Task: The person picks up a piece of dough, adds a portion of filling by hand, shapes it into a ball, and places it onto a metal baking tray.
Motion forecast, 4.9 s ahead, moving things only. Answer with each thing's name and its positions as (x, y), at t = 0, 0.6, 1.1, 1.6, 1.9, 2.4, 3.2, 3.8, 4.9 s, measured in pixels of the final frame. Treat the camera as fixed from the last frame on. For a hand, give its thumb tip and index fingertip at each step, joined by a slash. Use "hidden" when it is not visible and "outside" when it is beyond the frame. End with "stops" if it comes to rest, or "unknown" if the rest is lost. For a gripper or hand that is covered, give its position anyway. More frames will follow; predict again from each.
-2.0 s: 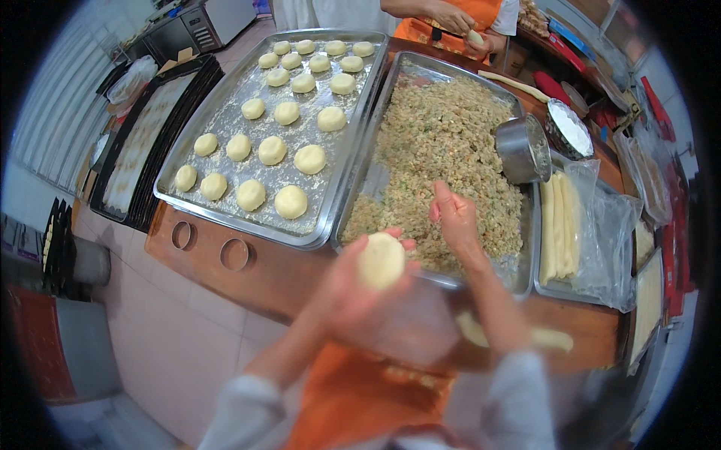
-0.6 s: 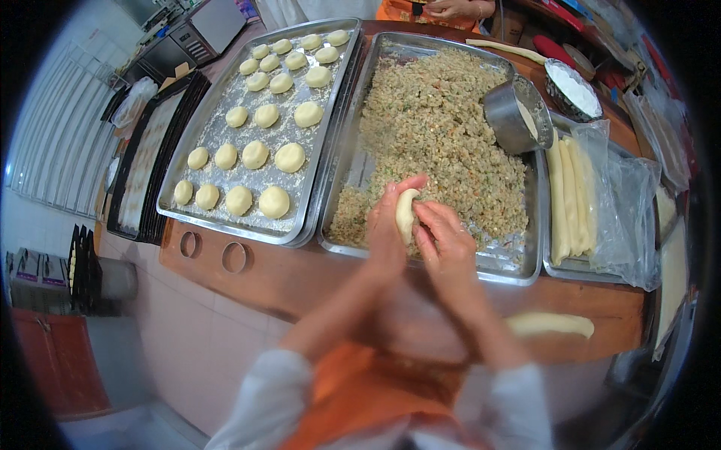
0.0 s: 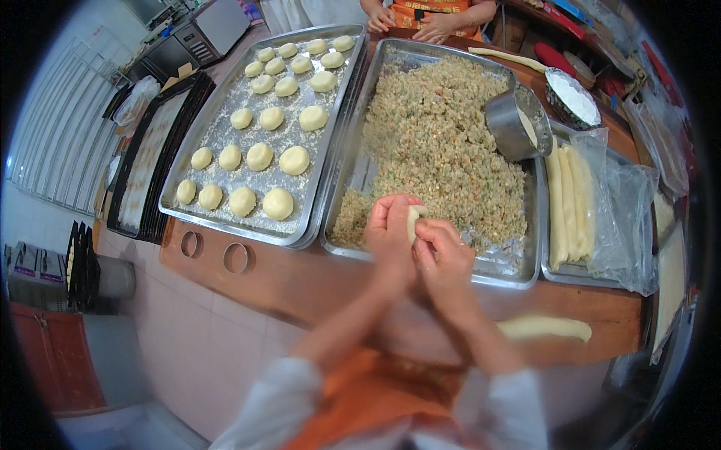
round filled dough ball: (415, 222) (417, 221) (426, 231) (433, 261) (442, 261) (421, 276) (412, 284) (403, 305) (403, 302)
small scrap of dough: hidden hidden hidden hidden hidden hidden (449, 276) (445, 293) (432, 276)
left hand: (394, 197)/(411, 193) (397, 190)/(419, 192) (406, 200)/(431, 202) (440, 260)/(451, 234) (412, 251)/(438, 235) (409, 276)/(428, 257) (408, 290)/(418, 263) (417, 311)/(410, 263) (409, 321)/(403, 276)
right hand: (419, 236)/(419, 222) (422, 217)/(427, 191) (410, 240)/(422, 189) (422, 282)/(415, 228) (418, 265)/(418, 242) (415, 268)/(419, 253) (405, 283)/(415, 245) (421, 277)/(385, 287) (414, 273)/(378, 276)

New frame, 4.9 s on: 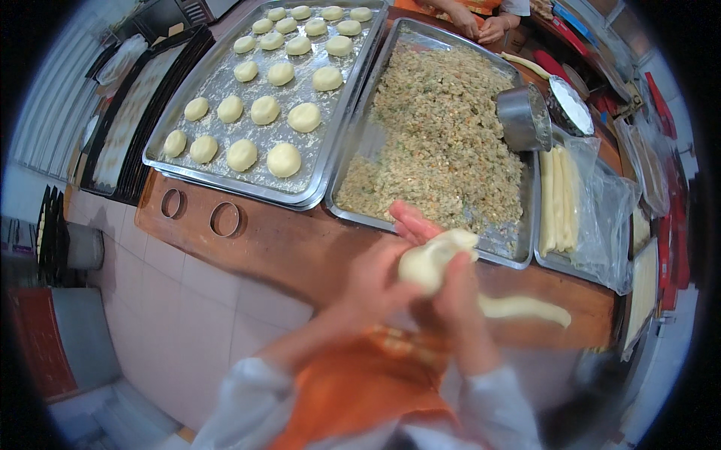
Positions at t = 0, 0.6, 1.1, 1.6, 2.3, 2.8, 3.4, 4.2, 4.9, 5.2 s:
round filled dough ball: (421, 269) (414, 272) (396, 256) (387, 262) (378, 259) (368, 252) (290, 252) (261, 248) (216, 68) (212, 73)
small scrap of dough: (460, 242) (442, 227) (427, 240) (415, 253) (402, 266) (403, 273) (405, 279) (384, 277) hidden hidden
left hand: (421, 291)/(415, 245) (417, 295)/(407, 242) (381, 252)/(395, 237) (367, 244)/(380, 238) (355, 234)/(372, 239) (375, 264)/(361, 225) (306, 280)/(292, 241) (282, 255)/(258, 221) (213, 75)/(209, 71) (200, 81)/(205, 72)
right hand: (442, 238)/(403, 239) (435, 239)/(395, 237) (407, 248)/(403, 219) (413, 266)/(413, 244) (407, 273)/(405, 256) (394, 297)/(396, 296) (403, 284)/(410, 279) (385, 281)/(390, 274) (376, 274)/(368, 271) (376, 285)/(376, 277)

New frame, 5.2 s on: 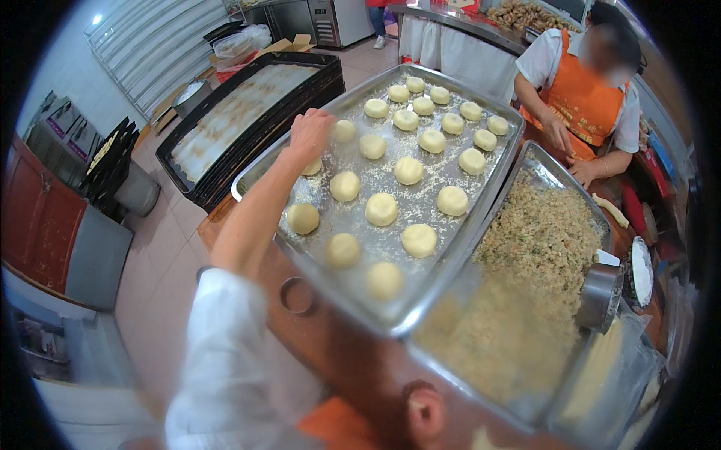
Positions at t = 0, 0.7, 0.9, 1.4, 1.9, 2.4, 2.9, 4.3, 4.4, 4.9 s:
metal ring mold: (250, 247) (250, 247) (250, 247) (250, 247) (250, 247) (250, 247) (210, 274) hidden hidden hidden
metal ring mold: (297, 296) (297, 296) (297, 296) (297, 296) (320, 321) (339, 342) (431, 183) (430, 175) hidden hidden
left hand: (325, 127)/(333, 120) (386, 337)/(390, 328) (394, 318)/(400, 314) (337, 311)/(335, 298) (326, 311)/(323, 298) (286, 322)/(279, 305) (222, 313)/(222, 306) (402, 159)/(414, 135) (404, 161)/(415, 136) (379, 144)/(385, 124)
right hand: (411, 403)/(415, 397) (434, 408)/(439, 398) (437, 423)/(437, 416) (432, 430)/(431, 424) (369, 387)/(369, 375) (355, 373)/(355, 360) (436, 222)/(433, 215) (452, 173)/(466, 157) (444, 161)/(462, 138) (419, 174)/(439, 148)

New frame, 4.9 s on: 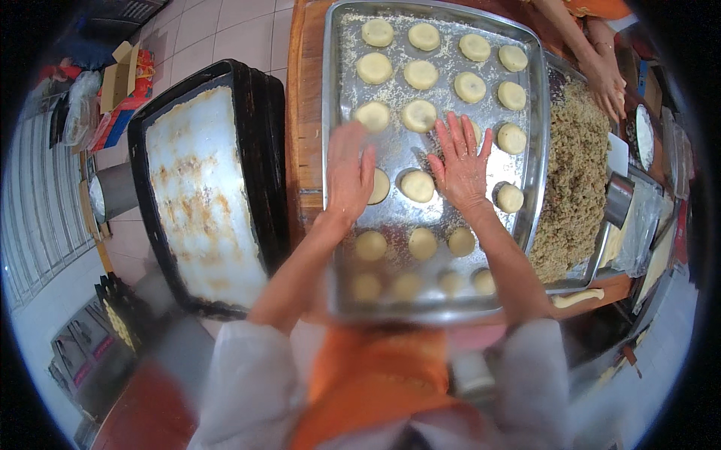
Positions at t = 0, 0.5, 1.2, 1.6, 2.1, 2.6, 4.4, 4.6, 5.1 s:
metal ring mold: hidden hidden hidden (463, 197) (468, 136) hidden (462, 143) (473, 125) (467, 93)
left hand: (383, 160)/(369, 129) (384, 166)/(373, 122) (401, 80)/(392, 54) unknown
right hand: (430, 156)/(437, 122) (437, 154)/(448, 122) (452, 159)/(472, 129) (454, 214)/(460, 179) (458, 153)/(463, 118) (427, 101)/(434, 70) (456, 162)/(459, 121) (466, 138)/(477, 98) (450, 61)/(464, 32)

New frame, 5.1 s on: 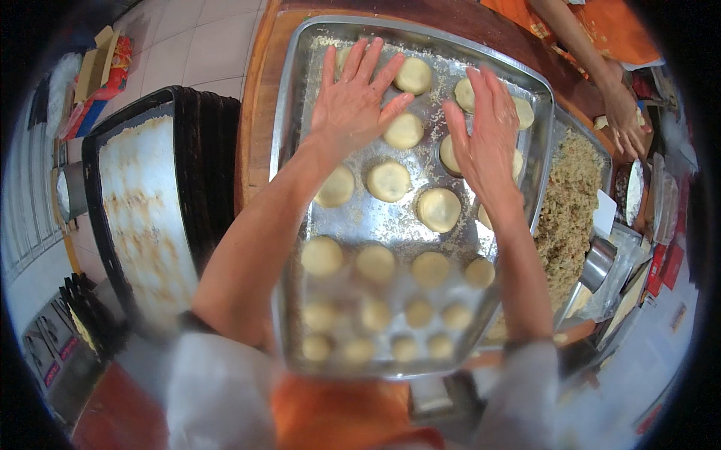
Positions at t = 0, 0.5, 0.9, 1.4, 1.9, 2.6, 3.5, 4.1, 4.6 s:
metal ring mold: (456, 155) hidden hidden hidden (456, 152) (473, 97) hidden hidden hidden
left hand: (408, 97)/(402, 54) (356, 134)/(343, 93) (365, 102)/(352, 52) (385, 98)/(379, 45) (390, 107)/(386, 53) (391, 105)/(387, 54) (367, 94)/(344, 54) (429, 105)/(432, 55) (437, 121)/(444, 67)
right hand: (443, 111)/(469, 75) (418, 90)/(449, 55) (421, 91)/(457, 60) (420, 91)/(457, 60) (437, 169)/(449, 129) (461, 108)/(474, 75) (434, 41)/(457, 13) (438, 39)/(461, 13) (453, 110)/(466, 76)

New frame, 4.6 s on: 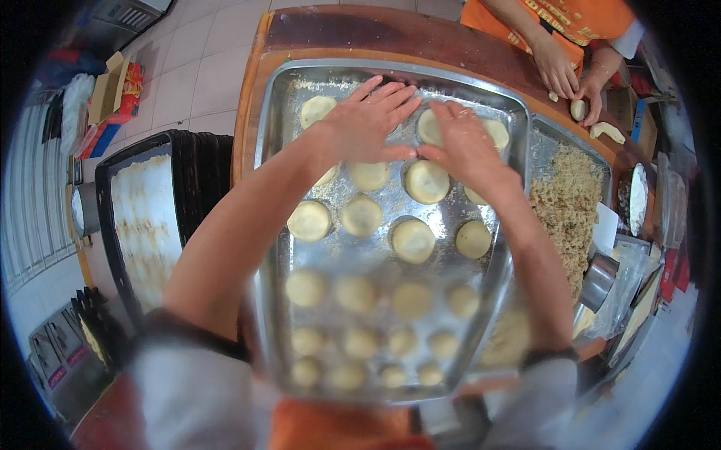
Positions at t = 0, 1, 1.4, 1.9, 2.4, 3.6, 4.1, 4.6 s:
left hand: (412, 151)/(417, 95) (412, 144)/(420, 95) (393, 142)/(379, 91) (384, 193)/(374, 142) (437, 141)/(440, 103) (434, 135)/(430, 95) (391, 181)/(370, 145) (331, 290)/(318, 243)
right hand: (429, 138)/(441, 102) (466, 79)/(480, 49) (460, 83)/(479, 51) (461, 81)/(482, 52) (475, 78)/(498, 49) (459, 125)/(474, 94) (459, 124)/(480, 96) (463, 118)/(482, 92)

